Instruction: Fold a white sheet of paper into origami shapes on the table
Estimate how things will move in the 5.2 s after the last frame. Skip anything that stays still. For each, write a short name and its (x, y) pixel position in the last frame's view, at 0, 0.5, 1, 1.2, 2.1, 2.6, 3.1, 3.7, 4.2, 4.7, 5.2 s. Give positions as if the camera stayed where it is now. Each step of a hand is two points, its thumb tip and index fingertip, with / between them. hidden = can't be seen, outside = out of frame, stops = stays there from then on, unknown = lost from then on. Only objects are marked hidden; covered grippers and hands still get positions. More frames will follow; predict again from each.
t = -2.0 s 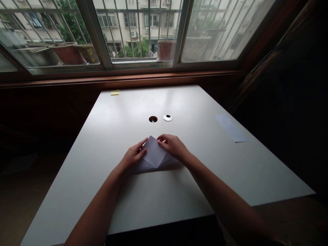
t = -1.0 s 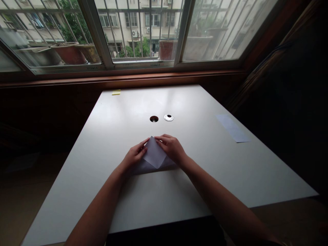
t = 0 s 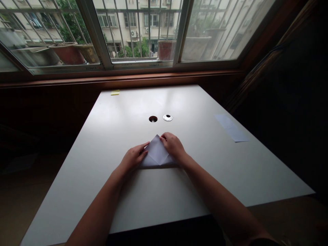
white folded triangular paper: (156, 153) (159, 154) (160, 154) (160, 151) (163, 154) (163, 155) (161, 154) (157, 153) (157, 129) (157, 138) (158, 144)
left hand: (147, 152)/(150, 143) (155, 158)/(158, 149) (157, 160)/(160, 149) (157, 160)/(159, 149) (156, 160)/(159, 148) (156, 160)/(160, 148) (156, 160)/(159, 148) (148, 152)/(154, 145) (129, 139)/(137, 137) (142, 146)/(141, 135) (143, 147)/(143, 142)
right hand: (162, 138)/(161, 140) (159, 138)/(159, 140) (164, 150)/(161, 149) (164, 164)/(157, 160) (192, 173)/(182, 163) (198, 168)/(190, 160) (171, 165)/(163, 161) (168, 158)/(162, 157) (170, 135)/(167, 136) (166, 141)/(165, 141) (163, 145)/(162, 140)

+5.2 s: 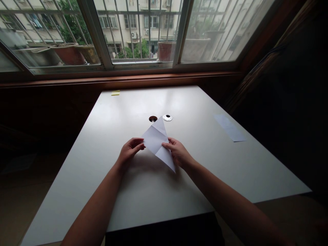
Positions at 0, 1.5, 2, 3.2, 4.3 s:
white folded triangular paper: (158, 142) (161, 146) (161, 148) (157, 151) (157, 148)
left hand: (144, 145)/(143, 140) (146, 145)/(146, 138) (147, 145)/(147, 138) (142, 143)/(143, 139) (147, 151)/(152, 148)
right hand: (163, 144)/(162, 139) (164, 140)/(161, 138) (166, 135)/(163, 135) (171, 133)/(173, 127) (162, 151)/(161, 140)

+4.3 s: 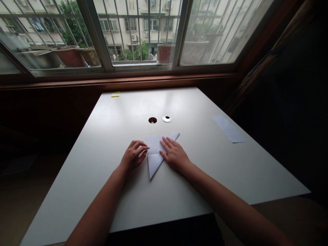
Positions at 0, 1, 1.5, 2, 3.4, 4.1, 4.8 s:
white folded triangular paper: (156, 150) (162, 140) (158, 142) (156, 144) (158, 144) (154, 145) (153, 145)
left hand: (146, 152)/(150, 149) (150, 157)/(157, 151) (161, 162)/(165, 153) (153, 161)/(157, 155) (152, 163)/(157, 156) (149, 156)/(153, 150) (148, 155)/(151, 155)
right hand: (161, 152)/(160, 141) (175, 146)/(175, 137) (168, 150)/(170, 141) (169, 151)/(169, 141) (193, 155)/(188, 147) (162, 157)/(157, 151) (160, 155)/(157, 153)

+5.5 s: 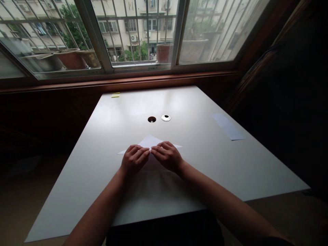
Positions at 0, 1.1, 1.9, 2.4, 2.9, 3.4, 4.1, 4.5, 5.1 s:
white folded triangular paper: (150, 143) (169, 141) (150, 145) (144, 141) (149, 144) (160, 142) (158, 138) (153, 143) (150, 145)
left hand: (147, 155)/(152, 152) (136, 150)/(140, 145) (143, 154)/(148, 151) (138, 150)/(143, 147) (142, 154)/(147, 150) (136, 151)/(142, 147) (119, 142)/(122, 137) (130, 146)/(129, 137) (138, 155)/(142, 150)
right hand: (156, 153)/(151, 152) (177, 150)/(172, 148) (161, 155)/(156, 153) (189, 147)/(185, 146) (173, 152)/(170, 145) (184, 145)/(179, 142) (182, 140)/(181, 139) (172, 143)/(170, 141) (166, 147)/(165, 143)

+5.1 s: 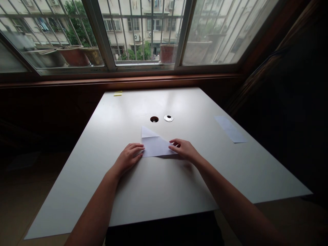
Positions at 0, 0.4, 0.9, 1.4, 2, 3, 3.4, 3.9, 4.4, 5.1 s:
white folded triangular paper: (155, 145) (155, 148) (153, 141) (154, 146) (156, 149) (150, 153) (151, 156) (151, 148) (154, 141) (149, 143)
left hand: (142, 154)/(146, 150) (140, 152)/(144, 145) (139, 146)/(139, 140) (141, 148)/(140, 137) (142, 149)/(143, 139) (139, 147)/(139, 139) (142, 149)/(141, 140) (135, 144)/(134, 136) (151, 155)/(155, 148) (148, 154)/(152, 149)
right hand: (171, 147)/(170, 143) (161, 144)/(162, 145) (161, 143)/(162, 142) (161, 142)/(160, 142) (161, 141)/(160, 142) (159, 146)/(158, 148) (162, 142)/(161, 145) (168, 138)/(168, 142) (165, 139)/(165, 142) (157, 153)/(154, 151)

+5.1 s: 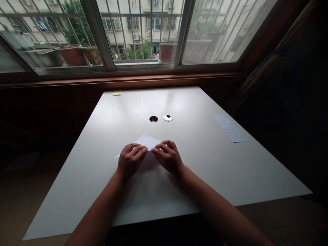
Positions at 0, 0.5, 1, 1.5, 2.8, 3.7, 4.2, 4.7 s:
white folded triangular paper: (147, 143) (146, 143) (146, 143) (147, 143) (173, 137) (155, 146) (149, 142) (151, 143)
left hand: (145, 154)/(150, 149) (145, 155)/(151, 152) (144, 153)/(148, 150) (144, 153)/(148, 150) (133, 148)/(137, 144) (150, 158)/(155, 155) (141, 152)/(145, 149) (145, 154)/(148, 151)
right hand: (155, 153)/(152, 151) (156, 154)/(153, 153) (177, 149)/(175, 148) (170, 152)/(167, 147) (188, 143)/(183, 140) (166, 155)/(159, 152) (184, 146)/(178, 143) (172, 152)/(166, 147)

